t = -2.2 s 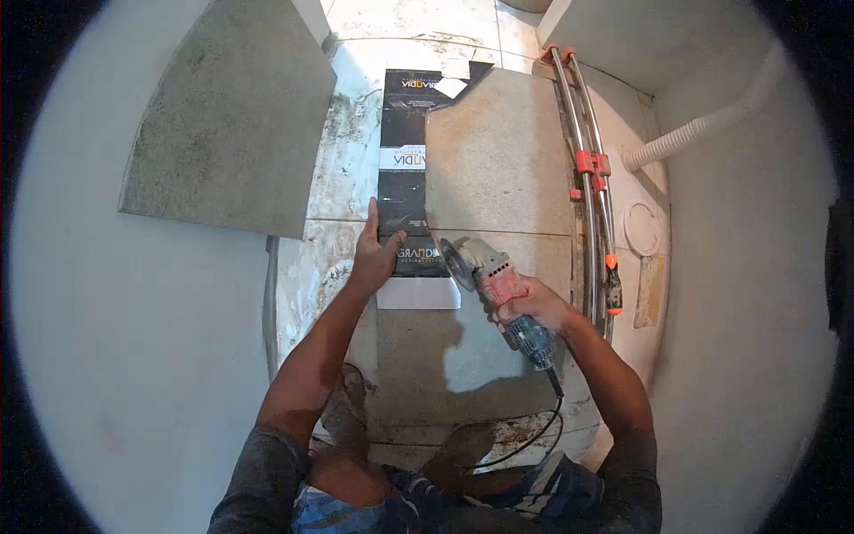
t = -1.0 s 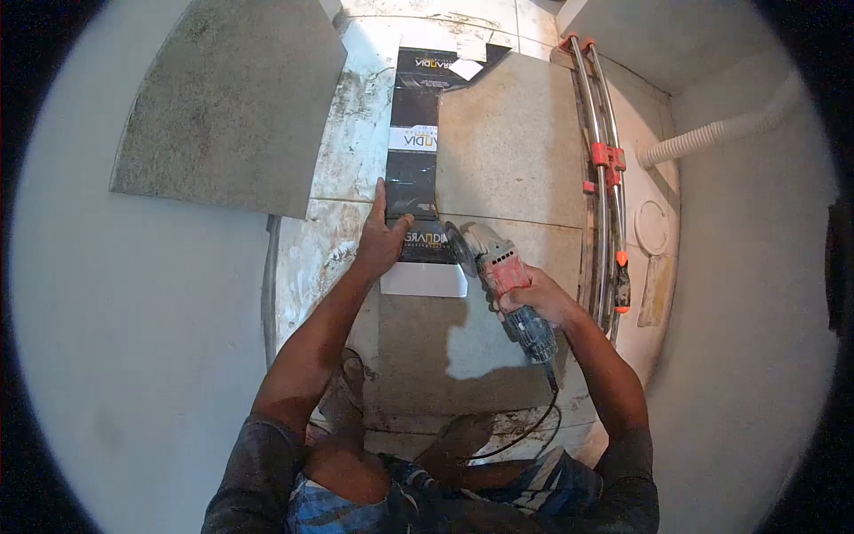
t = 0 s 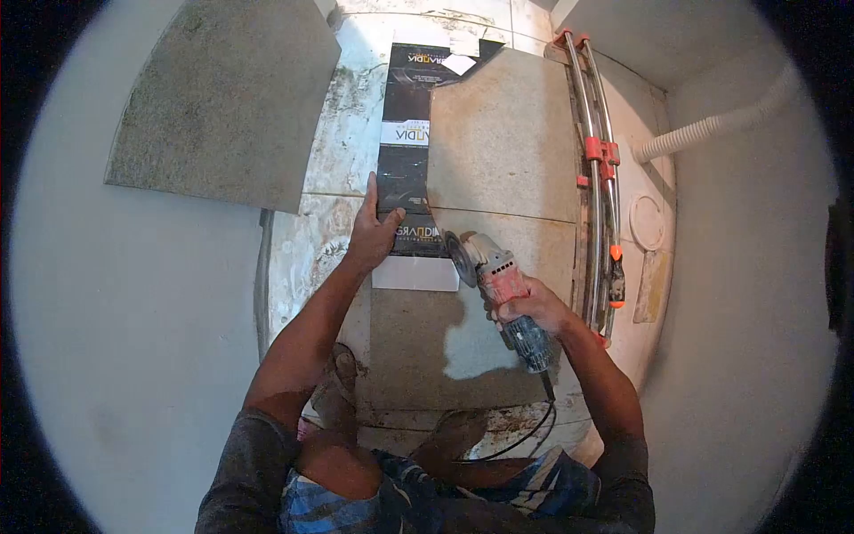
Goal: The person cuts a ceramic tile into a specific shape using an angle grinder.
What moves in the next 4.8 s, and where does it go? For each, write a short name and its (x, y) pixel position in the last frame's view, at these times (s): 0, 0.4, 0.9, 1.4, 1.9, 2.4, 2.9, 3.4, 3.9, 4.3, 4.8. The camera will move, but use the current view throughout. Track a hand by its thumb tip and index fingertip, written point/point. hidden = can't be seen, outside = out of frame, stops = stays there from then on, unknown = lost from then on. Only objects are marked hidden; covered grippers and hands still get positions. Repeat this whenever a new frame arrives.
red and grey angle grinder: (504, 286) (498, 272) (514, 305) (509, 336) (493, 334) (494, 332) (495, 332) (503, 336) (510, 350) (507, 348) (495, 333)
right hand: (503, 313)/(489, 287) (494, 300)/(481, 272) (514, 333)/(502, 305) (504, 360)/(495, 340) (481, 357)/(479, 335) (480, 356)/(478, 332) (483, 355)/(479, 335) (489, 360)/(485, 336) (504, 375)/(495, 352) (497, 373)/(493, 350) (481, 356)/(480, 328)

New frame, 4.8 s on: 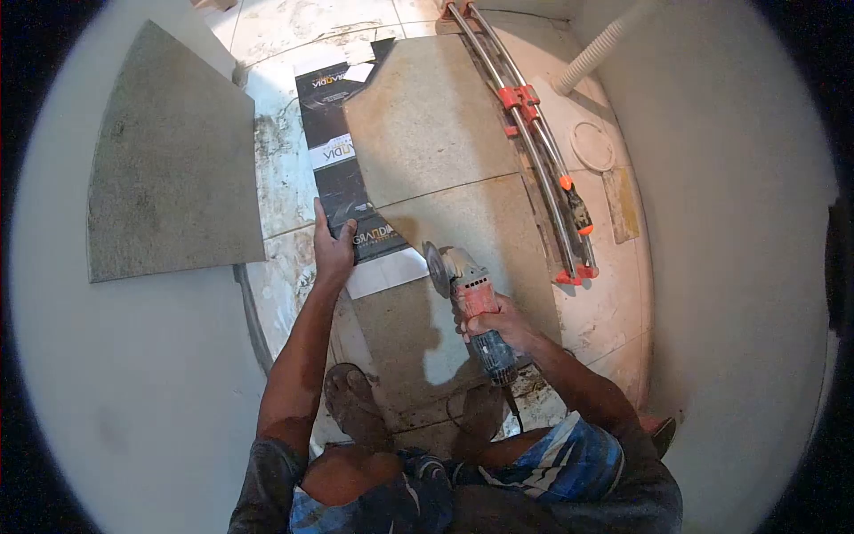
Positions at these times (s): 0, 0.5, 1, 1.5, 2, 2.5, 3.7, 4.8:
red and grey angle grinder: (475, 299) (474, 299) (473, 298) (471, 298) (492, 301) (491, 267) (509, 281) (498, 275)
left hand: (352, 221)/(319, 199) (351, 222)/(318, 200) (351, 221)/(317, 199) (350, 221)/(318, 198) (347, 225)/(313, 199) (346, 224)/(310, 198) (377, 241)/(354, 219) (395, 258)/(354, 195)
right hand: (469, 325)/(460, 300) (470, 323)/(463, 307) (466, 324)/(458, 302) (466, 322)/(459, 303) (504, 333)/(487, 307) (515, 287)/(485, 263) (531, 304)/(505, 276) (523, 297)/(495, 270)

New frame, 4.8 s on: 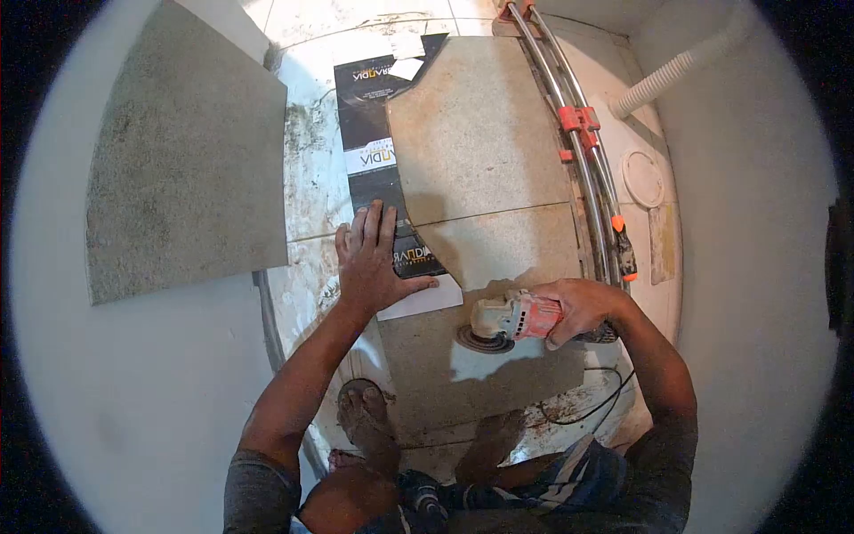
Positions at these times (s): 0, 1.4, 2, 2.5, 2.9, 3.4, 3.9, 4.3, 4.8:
red and grey angle grinder: (538, 318) (528, 310) (529, 312) (532, 309) (531, 303) (524, 294) (513, 293) (485, 297) (454, 302)
right hand: (559, 345)/(535, 311) (550, 340)/(521, 302) (549, 341)/(517, 300) (553, 339)/(524, 301) (553, 331)/(527, 295) (548, 322)/(524, 289) (537, 320)/(512, 284) (511, 320)/(481, 283) (478, 323)/(455, 293)

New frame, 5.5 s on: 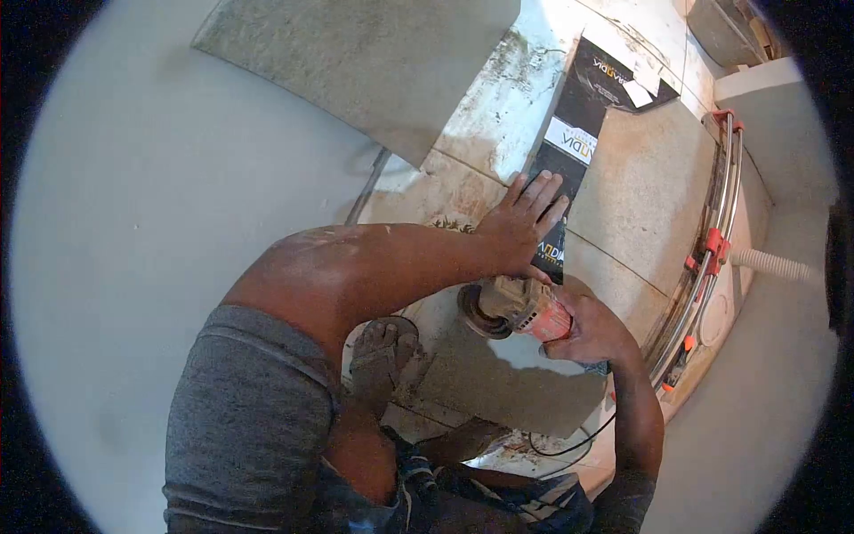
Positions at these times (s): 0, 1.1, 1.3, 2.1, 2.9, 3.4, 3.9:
red and grey angle grinder: (546, 319) (571, 394) (582, 417) (599, 448) (613, 485) outside outside
black and white cardboard template: (563, 156) (569, 166) (576, 176) (583, 185) (675, 211) (736, 457) (671, 431)
left hand: (546, 283)/(563, 201) (544, 286)/(565, 201) (545, 272)/(555, 193) (541, 245)/(516, 209) (633, 240)/(623, 218) (697, 469)/(727, 441) (550, 323)/(555, 302)
right hand: (549, 350)/(544, 297) (564, 426)/(568, 373) (566, 443)/(581, 396) (577, 466)/(590, 443) (613, 488)/(630, 458) (623, 493)/(638, 465) (609, 485)/(621, 460)

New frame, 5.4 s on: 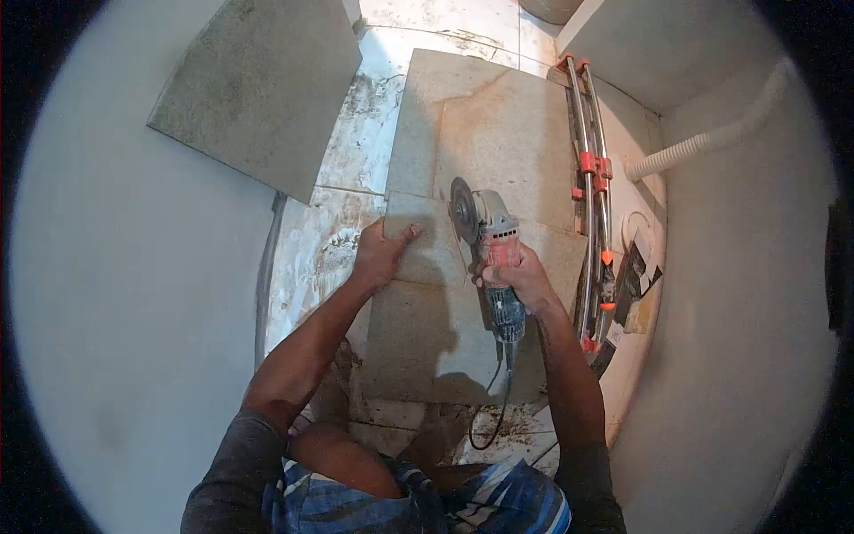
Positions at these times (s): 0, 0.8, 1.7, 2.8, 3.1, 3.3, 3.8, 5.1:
red and grey angle grinder: (499, 254) (493, 246) (495, 243) (503, 255) (503, 256) (500, 256) (507, 268) (512, 286)
right hand: (487, 273)/(485, 251) (483, 265)/(480, 246) (482, 259)/(482, 239) (490, 275)/(492, 253) (488, 277)/(490, 253) (486, 277)/(490, 253) (495, 288)/(495, 267) (502, 312)/(500, 295)

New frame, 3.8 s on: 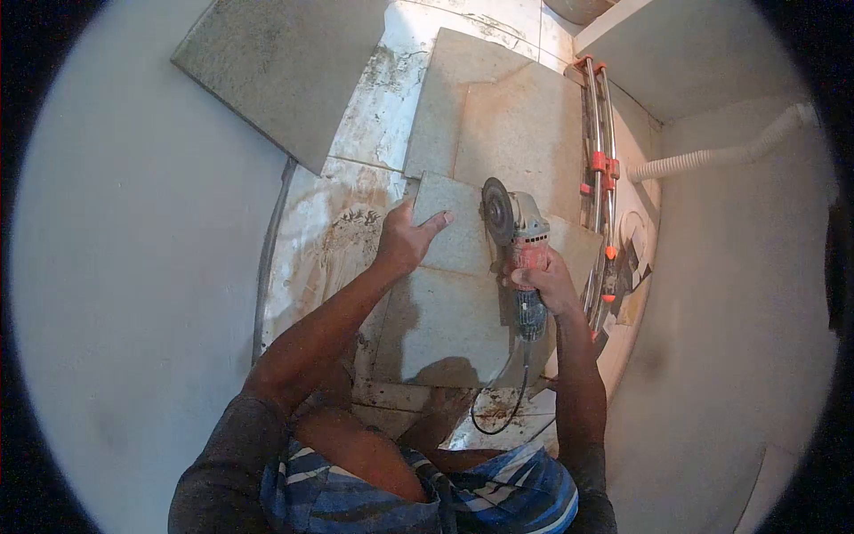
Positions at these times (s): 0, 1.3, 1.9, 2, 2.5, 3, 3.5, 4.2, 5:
red and grey angle grinder: (528, 255) (530, 273) (531, 279) (532, 282) (532, 284) (533, 288) (532, 286) (530, 263) (528, 267)
right hand: (517, 274)/(515, 253) (520, 298)/(517, 280) (520, 303)/(520, 292) (522, 306)/(521, 294) (521, 311)/(522, 301) (522, 312)/(522, 297) (520, 310)/(517, 290) (515, 284)/(517, 267) (515, 289)/(516, 271)

